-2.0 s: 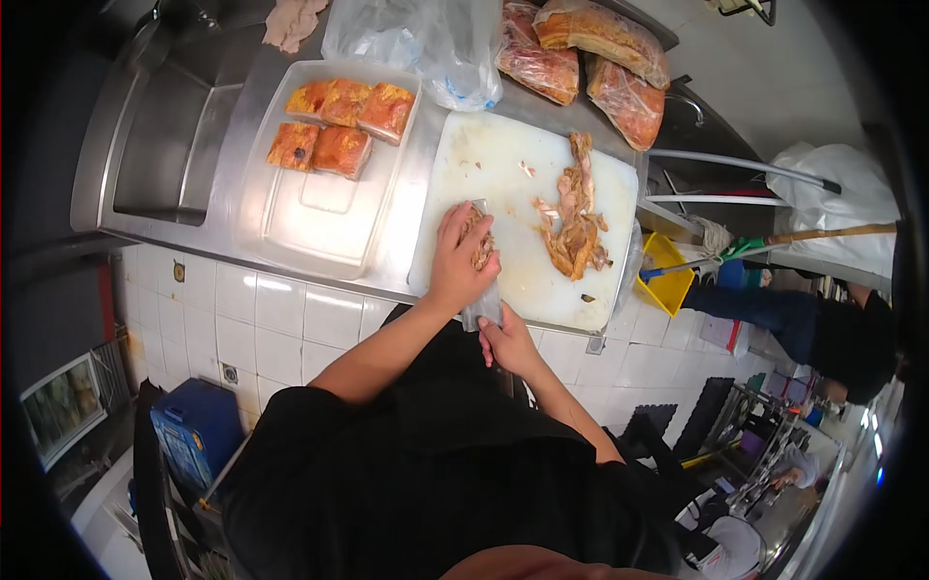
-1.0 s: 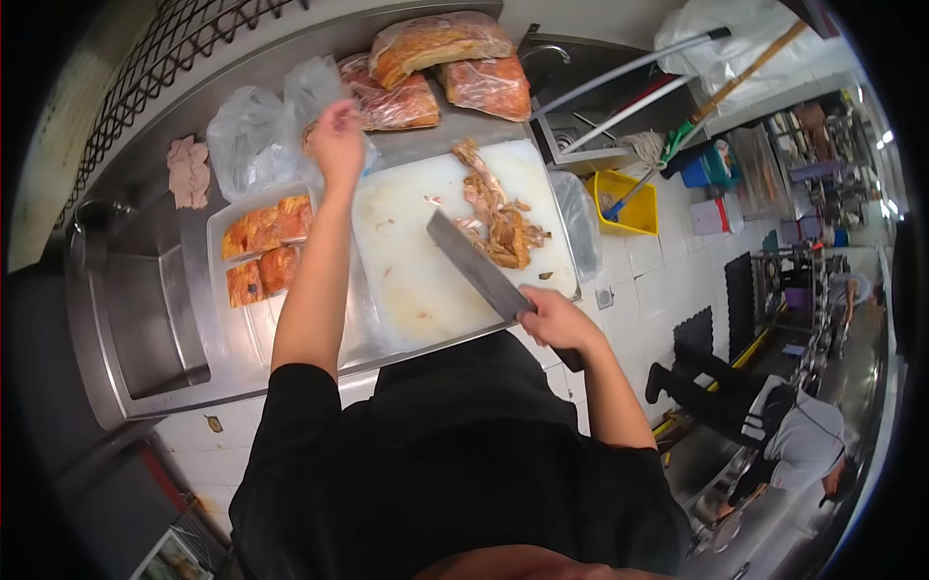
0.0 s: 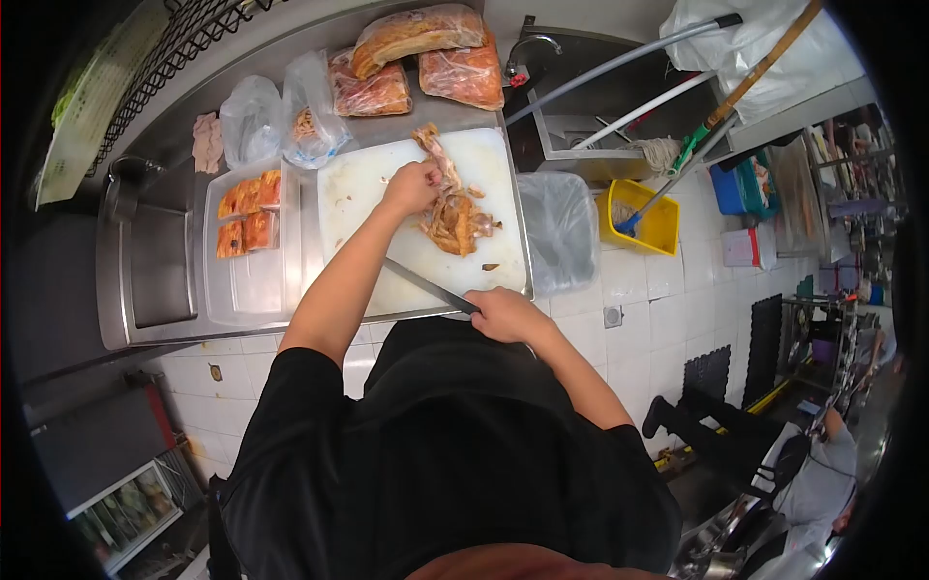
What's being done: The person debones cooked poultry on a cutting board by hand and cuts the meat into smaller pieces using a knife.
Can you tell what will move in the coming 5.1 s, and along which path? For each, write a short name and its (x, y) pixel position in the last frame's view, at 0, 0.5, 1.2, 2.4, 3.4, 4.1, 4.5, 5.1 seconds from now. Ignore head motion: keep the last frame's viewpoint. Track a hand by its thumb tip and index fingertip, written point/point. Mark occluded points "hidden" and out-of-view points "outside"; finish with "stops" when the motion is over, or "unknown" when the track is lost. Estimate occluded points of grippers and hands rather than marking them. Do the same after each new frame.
cleaver with dark handle: (440, 291) (440, 290) (438, 292) (377, 237) (368, 234) (500, 222) (506, 223) (437, 240)
small pale piece of poultry: (436, 180) (398, 180) (405, 186) (396, 260) (388, 259) (377, 276) (352, 271) (352, 271)
small strip of poultry: hidden hidden hidden hidden hidden hidden (435, 210) (412, 256)
left hand: (437, 194)/(431, 187) (393, 193)/(389, 185) (404, 190)/(399, 183) (384, 263)/(385, 258) (377, 261)/(379, 262) (363, 279)/(360, 272) (436, 216)/(422, 214) (400, 261)/(409, 248)
right hand: (477, 317)/(474, 308) (479, 316)/(472, 304) (473, 325)/(470, 314) (412, 277)/(413, 267) (389, 274)/(398, 263) (506, 259)/(513, 252) (516, 264)/(525, 254) (464, 276)/(471, 265)

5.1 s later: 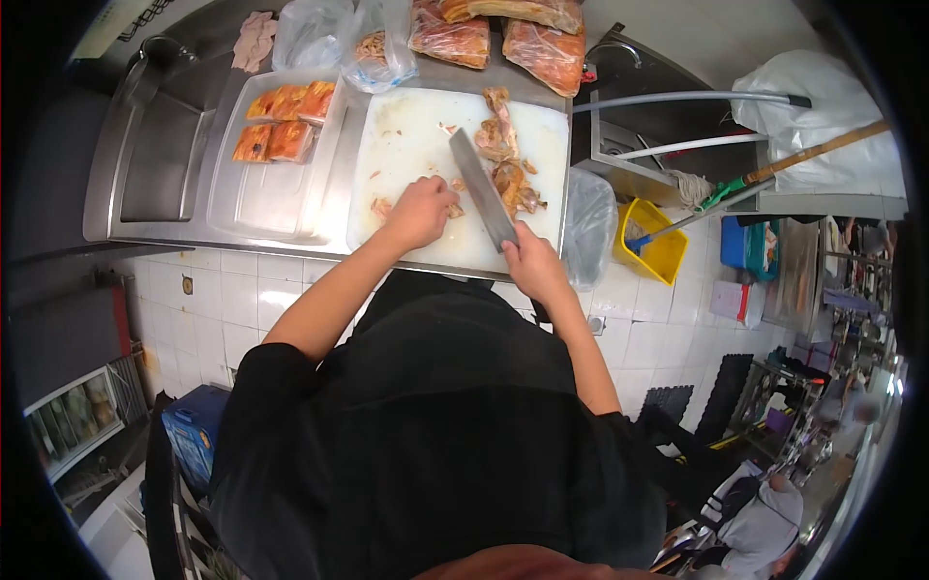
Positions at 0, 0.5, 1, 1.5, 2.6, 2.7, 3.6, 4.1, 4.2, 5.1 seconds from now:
cleaver with dark handle: (489, 200) (442, 190) (438, 184) (431, 179) (530, 174) (538, 182) (559, 207) (486, 205) (474, 201) (441, 191)
small strip of poultry: (453, 209) (450, 215) (449, 215) (449, 216) (423, 204) (411, 200) (398, 219) stops
browned chunk of poultry: (484, 197) (484, 197) (484, 197) (484, 197) (484, 197) (484, 197) (474, 221) (467, 231) (467, 232) (458, 240)
left hand: (439, 210)/(452, 200) (440, 212)/(440, 212) (436, 214)/(436, 215) (437, 221)/(437, 223) (432, 228)/(428, 225) (413, 230)/(411, 227) (461, 229)/(465, 224) (449, 246)/(461, 235) (450, 246)/(462, 233) (442, 248)/(450, 228)
right hand: (507, 243)/(515, 235) (474, 232)/(475, 223) (463, 221)/(463, 209) (458, 227)/(461, 216) (530, 217)/(542, 205) (538, 224)/(549, 215) (562, 249)/(571, 240) (505, 245)/(512, 236) (493, 244)/(499, 235) (472, 239)/(473, 228)

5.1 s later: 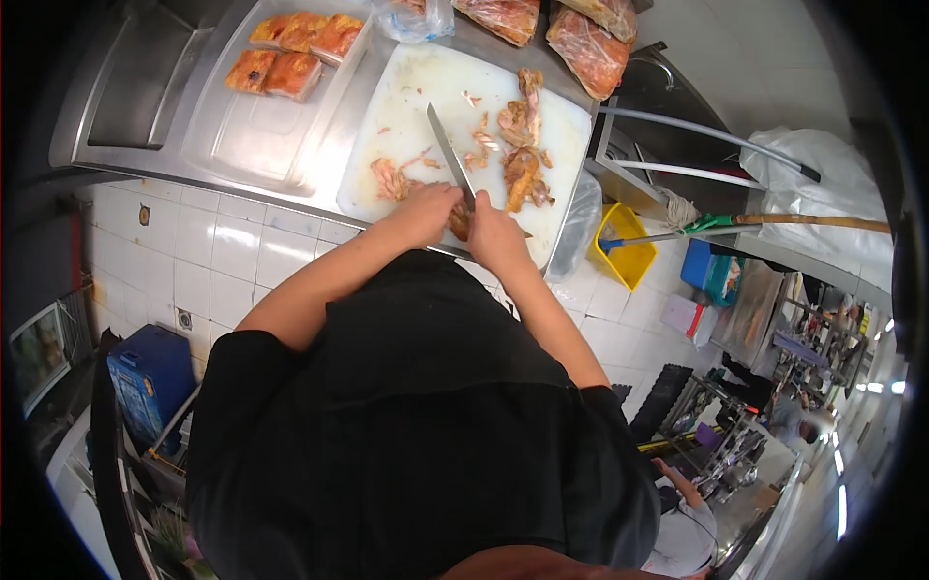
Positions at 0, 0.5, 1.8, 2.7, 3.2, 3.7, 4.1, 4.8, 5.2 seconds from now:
cleaver with dark handle: (456, 165) (466, 175) (481, 151) (464, 189) (453, 172) (458, 181) (470, 194) (470, 207) (457, 189)
left hand: (441, 224)/(454, 205) (438, 213)/(450, 205) (450, 188)/(453, 185) (444, 218)/(455, 216) (446, 221)/(452, 218) (447, 217)/(449, 216) (449, 222)/(455, 220) (451, 224)/(452, 226) (438, 213)/(446, 214)
right hand: (478, 224)/(482, 212) (491, 222)/(497, 212) (491, 191)/(501, 180) (484, 246)/(488, 225) (477, 229)/(481, 214) (477, 239)/(481, 222) (485, 236)/(494, 224) (491, 252)/(498, 242) (472, 235)/(481, 224)

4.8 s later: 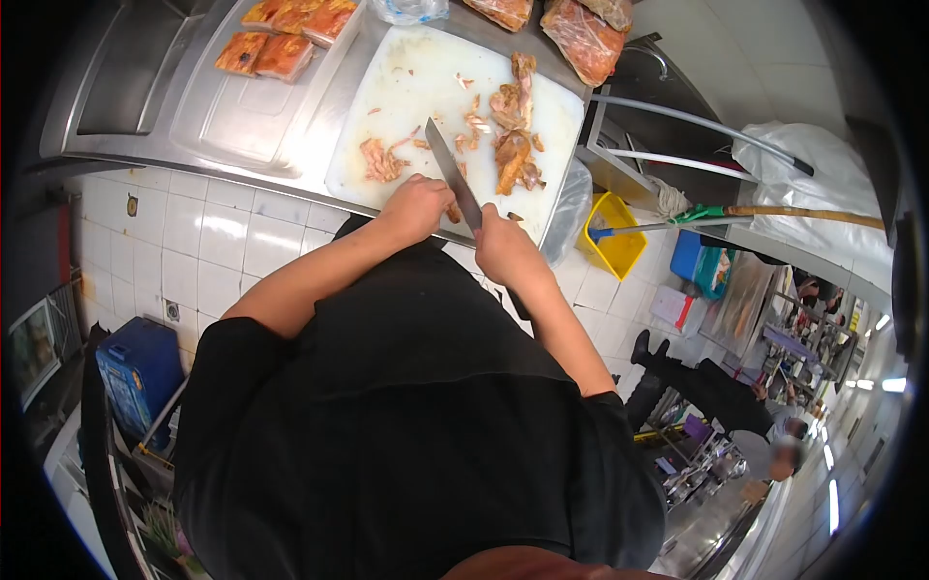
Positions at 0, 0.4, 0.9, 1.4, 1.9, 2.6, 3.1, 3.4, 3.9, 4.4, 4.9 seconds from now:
cleaver with dark handle: (460, 188) (447, 170) (451, 181) (449, 187) (453, 177) (460, 179) (475, 183) (459, 204) (468, 197) (485, 199) (464, 198)
browned chunk of poultry: (451, 210) (442, 201) (443, 204) (446, 200) (452, 203) (453, 199) (467, 194) (467, 194) (467, 194) (467, 194) (458, 205)
orange-brown scrap of poultry skin: hidden hidden hidden hidden hidden hidden (426, 135) (417, 166) (409, 74) (410, 66) (410, 66)
left hand: (441, 206)/(442, 208) (427, 195)/(435, 196) (428, 199)/(436, 197) (426, 201)/(438, 201) (428, 199)/(438, 196) (426, 192)/(428, 188) (424, 144)/(435, 128) (415, 180)/(419, 172) (400, 86)/(405, 67) (425, 107)/(424, 107) (433, 195)/(435, 191)
right hand: (481, 234)/(488, 223) (462, 217)/(471, 206) (466, 227)/(475, 215) (468, 239)/(474, 229) (464, 220)/(473, 209) (470, 226)/(479, 214) (485, 231)/(495, 219) (471, 250)/(480, 238) (472, 247)/(481, 238) (490, 246)/(498, 238) (473, 239)/(479, 231)

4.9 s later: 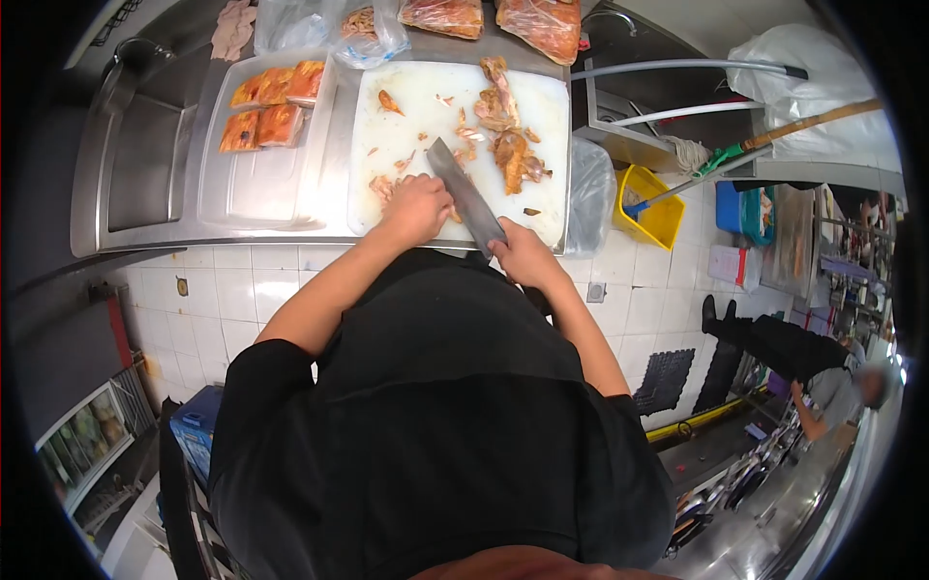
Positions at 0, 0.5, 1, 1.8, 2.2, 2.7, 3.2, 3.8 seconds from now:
cleaver with dark handle: (473, 206) (487, 196) (472, 210) (461, 206) (452, 192) (481, 188) (473, 199) (502, 204)
browned chunk of poultry: (453, 212) (460, 200) (460, 199) (457, 199) (455, 198) (459, 197) stops
left hand: (444, 211)/(445, 206) (453, 211)/(464, 194) (449, 220)/(452, 210) (450, 217)/(453, 215) (444, 218)/(447, 218) (449, 204)/(449, 203) stops
right hand: (492, 242)/(497, 234) (508, 234)/(513, 225) (504, 247)/(507, 234) (506, 242)/(507, 232) (490, 226)/(491, 208) (512, 229)/(515, 213) (506, 239)/(507, 226) (530, 242)/(531, 225)

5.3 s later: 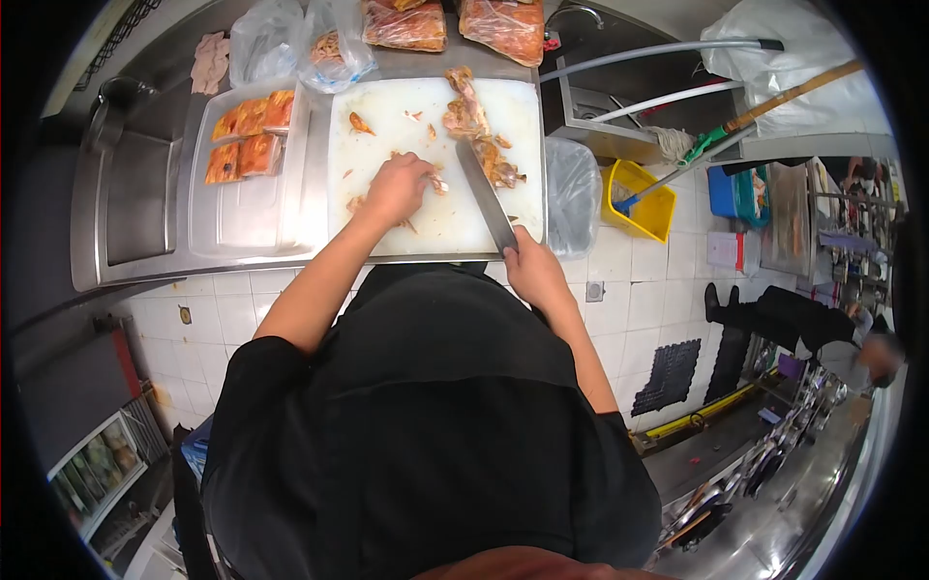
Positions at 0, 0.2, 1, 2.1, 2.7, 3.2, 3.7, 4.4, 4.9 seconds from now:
cleaver with dark handle: (491, 207) (458, 191) (460, 161) (553, 198) (452, 187) (439, 178) (435, 170) stops
pinkish morsel of poultry: (437, 183) (428, 182) (412, 173) hidden hidden hidden hidden hidden hidden
light brown piece of poultry: hidden hidden hidden (453, 123) (444, 203) stops
left hand: (420, 183)/(430, 171) (428, 183)/(431, 179) (420, 175)/(422, 168) (440, 143)/(451, 135) (435, 206)/(441, 198) (432, 199)/(434, 199) (428, 203)/(432, 201) stops
right hand: (509, 251)/(513, 237) (491, 231)/(489, 218) (480, 197)/(487, 184) (555, 238)/(562, 229) (480, 227)/(479, 214) (469, 224)/(470, 211) (460, 211)/(461, 199) (451, 214)/(455, 200) (443, 210)/(453, 203)

